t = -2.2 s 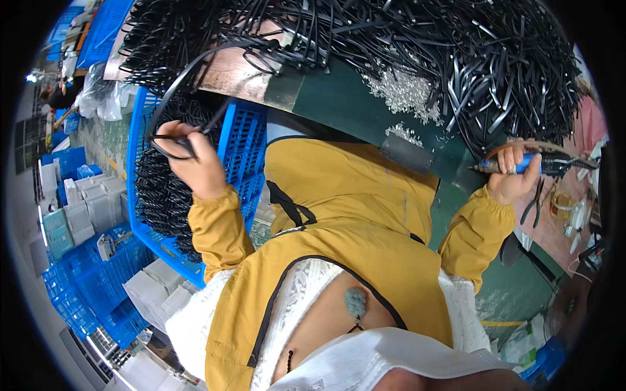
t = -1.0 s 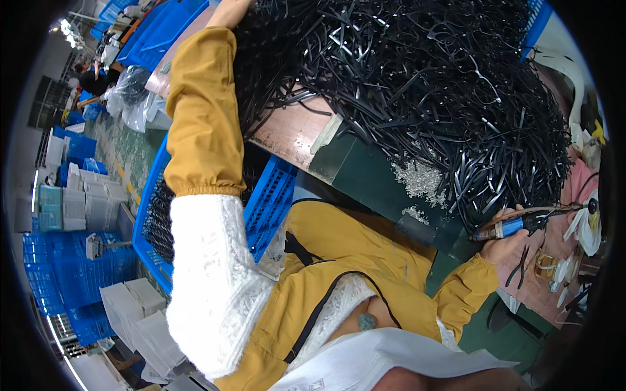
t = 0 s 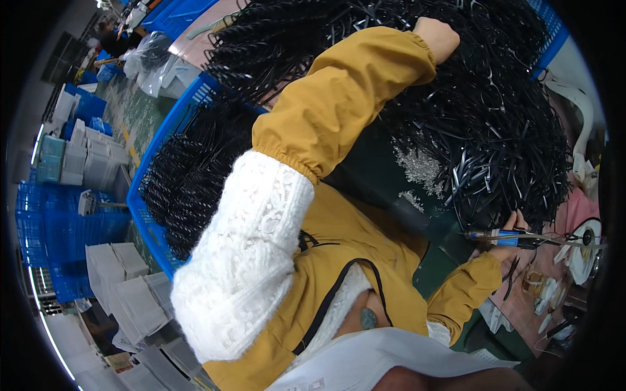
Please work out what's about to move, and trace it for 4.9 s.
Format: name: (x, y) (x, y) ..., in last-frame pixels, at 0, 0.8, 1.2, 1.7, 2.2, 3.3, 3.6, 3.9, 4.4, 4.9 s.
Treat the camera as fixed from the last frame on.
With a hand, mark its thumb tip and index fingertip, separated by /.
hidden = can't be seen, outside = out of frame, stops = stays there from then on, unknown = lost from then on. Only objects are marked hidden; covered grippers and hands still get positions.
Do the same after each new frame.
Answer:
black eyeglass frame: hidden (408, 165) (404, 221) (402, 191) (382, 229) (373, 184) (385, 236) stops
black temple arm: hidden (474, 251) (437, 263) (465, 245) (454, 229) (400, 240) (348, 262) (345, 264) (367, 276) (354, 248)
black temple arm: hidden hidden hidden hidden hidden (442, 178) (444, 216) (449, 218) (430, 199) (434, 187)
left hand: (439, 46)/(438, 45) (411, 169)/(407, 173) (420, 175)/(426, 171) (395, 169)/(404, 177) (389, 246)/(390, 217) (378, 162)/(391, 179) (400, 225)/(404, 244) (398, 223)/(409, 235) (400, 225)/(411, 233) (403, 222)/(413, 232)
right hand: (520, 217)/(523, 215) (468, 241)/(457, 235) (439, 265)/(435, 252) (460, 232)/(450, 226) (430, 217)/(431, 215) (430, 192)/(446, 163) (433, 216)/(443, 207) (427, 212)/(432, 207) (423, 204)/(425, 199) (420, 201)/(421, 198)

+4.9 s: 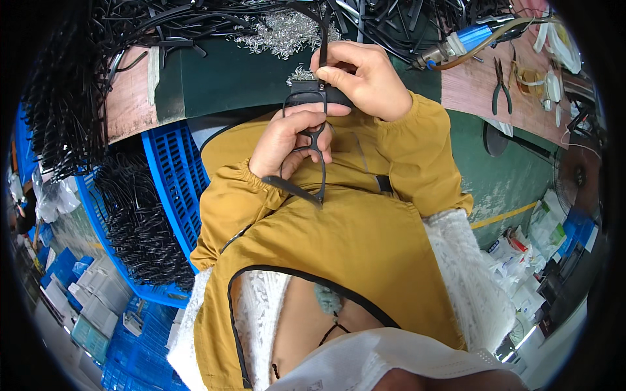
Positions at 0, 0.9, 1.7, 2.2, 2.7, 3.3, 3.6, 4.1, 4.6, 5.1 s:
blue and black electric screwdriver: (475, 37) (467, 25) (435, 61) (425, 35) (416, 31) (397, 29) (462, 29) stops
black eyeglass frame: (314, 140) (319, 129) (327, 153) (327, 155) (304, 150) (294, 147) (143, 108) (145, 106) stops
black temple arm: (291, 188) (322, 239) (247, 189) (248, 192) (344, 220) (336, 223) (114, 74) (116, 75) stops
black temple arm: (324, 41) hidden (281, 72) (284, 66) (380, 130) (376, 142) (194, 73) (191, 69) (188, 66) (183, 61)
black temple arm: hidden hidden hidden hidden hidden hidden hidden (465, 85) (484, 89) (381, 71)
left hand: (320, 112)/(345, 110) (328, 91)/(330, 67) (330, 117)/(344, 114) (325, 115)/(346, 120) (320, 133)/(331, 119) (308, 127)/(315, 119) (132, 93)/(117, 106) unknown
right hand: (322, 70)/(319, 67) (494, 20)/(478, 2) (431, 58)/(415, 28) (419, 18)/(403, 21) (420, 20)/(391, 11) (385, 15)/(375, 16) (466, 34)/(476, 24) (488, 78)/(473, 83) (476, 85)/(460, 82) (341, 77)/(342, 74)

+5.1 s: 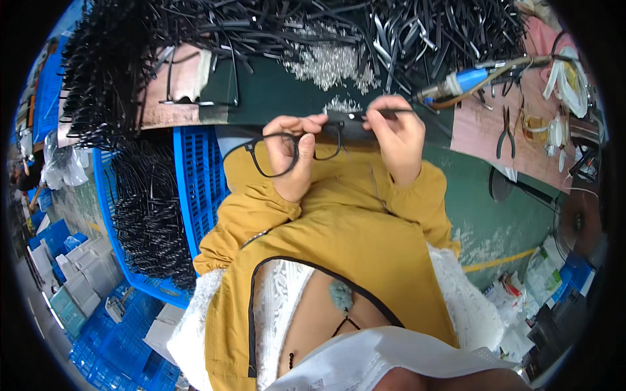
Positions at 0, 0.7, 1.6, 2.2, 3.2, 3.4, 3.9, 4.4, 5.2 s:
blue and black electric screwdriver: (473, 78) (473, 78) (473, 78) (473, 78) (473, 86) (456, 74) (443, 106) (430, 108) (465, 105)
black eyeglass frame: (296, 142) (326, 156) (289, 115) (348, 168) (326, 144) (325, 152) (351, 176) stops
black temple arm: (403, 111) (397, 111) (359, 159) (333, 204) (284, 227) (284, 239) (274, 190) (270, 188) (279, 230)
black temple arm: hidden hidden hidden (398, 108) (290, 59) (272, 83) (321, 100) (322, 100) (307, 90)
left hand: (310, 137)/(296, 120) (354, 164)/(328, 142) (296, 98)/(306, 91) (353, 150)/(374, 151) (332, 109)/(342, 95) (324, 121)/(346, 116) (358, 141)/(368, 144) (359, 143)/(363, 151) (355, 135)/(371, 137)
right hand: (369, 112)/(370, 110) (365, 109)/(366, 110) outside (371, 118)/(371, 115) (486, 83)/(471, 65) (476, 63)/(453, 46) (456, 110)/(435, 75) (445, 119)/(421, 84) (494, 97)/(469, 79)

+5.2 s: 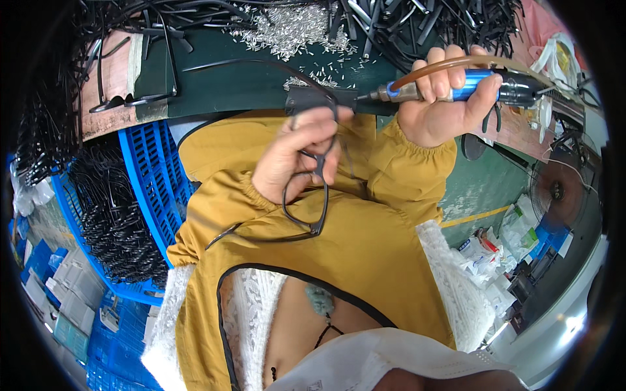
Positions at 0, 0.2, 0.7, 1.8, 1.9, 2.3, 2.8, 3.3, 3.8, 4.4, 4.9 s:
blue and black electric screwdriver: (469, 85) (482, 83) (460, 67) (456, 71) (448, 66) (448, 70) (429, 59) (471, 66) (476, 60) stops
black eyeglass frame: (320, 166) (331, 132) (287, 101) (318, 169) (310, 146) (300, 159) (298, 158) (105, 148) hidden hidden (124, 82)
black temple arm: (249, 238) (356, 225) (318, 202) (228, 229) (274, 253) (333, 242) (331, 242) (72, 120) hidden hidden hidden
black temple arm: (264, 63) (326, 52) (225, 3) (267, 67) (236, 52) (381, 149) (374, 150) (154, 86) hidden hidden hidden
left hand: (328, 114)/(346, 114) (346, 100)/(355, 100) (290, 59)/(292, 47) (317, 114)/(343, 139) (295, 99)/(336, 111) (324, 144)/(333, 132) (319, 139)/(323, 135) (96, 141)/(72, 133) (142, 25)/(137, 25) unknown
right hand: (504, 81)/(477, 56) (509, 80)/(485, 47) (466, 44)/(443, 41) (461, 51)/(450, 48) (455, 43)/(444, 42) (453, 60)/(428, 37) (420, 45)/(404, 41) (488, 56)/(469, 42) (459, 24)/(459, 9) (449, 25)/(449, 17) (391, 116)/(380, 107)

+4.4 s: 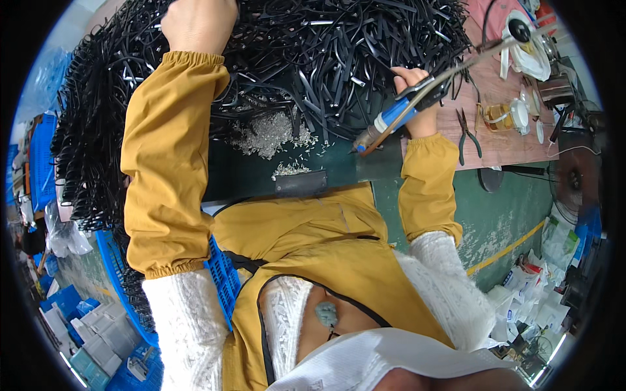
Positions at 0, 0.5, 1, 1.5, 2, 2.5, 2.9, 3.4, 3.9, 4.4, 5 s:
blue and black electric screwdriver: (399, 113) (399, 113) (399, 113) (399, 113) (399, 113) (399, 113) (399, 113) (396, 110) (372, 108) (360, 162) (355, 162)
black eyeglass frame: hidden (254, 168) (279, 216) (235, 190) (241, 186) (304, 223) (305, 223) (298, 221) (313, 233) stops
black temple arm: hidden (388, 189) (341, 152) (307, 219) (289, 220) (308, 221) (310, 221) (299, 227) (306, 235) (301, 234) (299, 234)
black temple arm: hidden hidden hidden hidden (254, 115) (340, 154) (317, 148) (246, 163) (270, 168) stops
left hand: outside (240, 149)/(229, 125) (303, 219)/(277, 201) (240, 184)/(241, 164) (224, 169)/(252, 163) (305, 205)/(326, 198) (303, 205)/(323, 196) (294, 204)/(311, 195) (310, 208)/(321, 204) (312, 203)/(320, 198) (311, 201)/(324, 195)
right hand: (398, 82)/(396, 74) (345, 184)/(340, 178) (306, 164)/(307, 158) (272, 136)/(266, 114) (249, 68)/(251, 55) (313, 171)/(314, 165) (308, 176)/(311, 170) (405, 84)/(377, 76) (401, 83)/(368, 81) (390, 164)/(345, 138) (376, 164)/(338, 152)

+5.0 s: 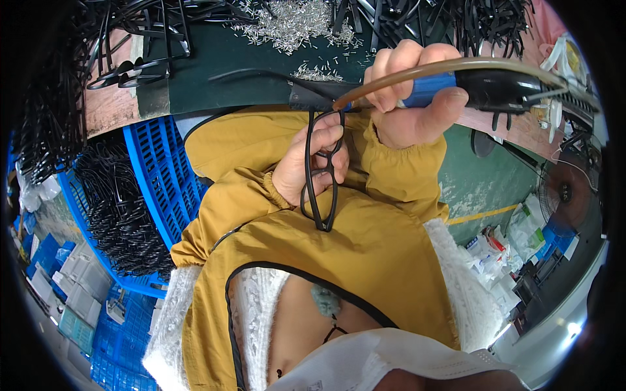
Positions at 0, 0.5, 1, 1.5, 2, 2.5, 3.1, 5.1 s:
blue and black electric screwdriver: (435, 89) (455, 39) (440, 55) (448, 57) (421, 43) (480, 71) (499, 60) (499, 60)
black eyeglass frame: (330, 161) (278, 112) (303, 157) (313, 161) (307, 161) (220, 157) (104, 69) (110, 72)
black temple arm: (308, 166) (287, 107) (343, 234) (351, 237) (352, 239) (289, 137) hidden hidden
black temple arm: (274, 74) (172, 39) (391, 145) (384, 146) (379, 151) (299, 106) hidden hidden
left hand: (333, 123)/(348, 118) (275, 108)/(298, 67) (320, 135)/(330, 116) (312, 143)/(339, 123) (308, 139)/(331, 124) (236, 125)/(239, 118) (124, 70)/(126, 48) (253, 94)/(247, 73)
right hand: (475, 105)/(417, 68) (491, 20)/outside (475, 38)/(425, 7) (486, 51)/(431, 12) (457, 13)/(401, 2) (512, 60)/(466, 33) (447, 78)/(458, 63) (323, 35)/(311, 18)

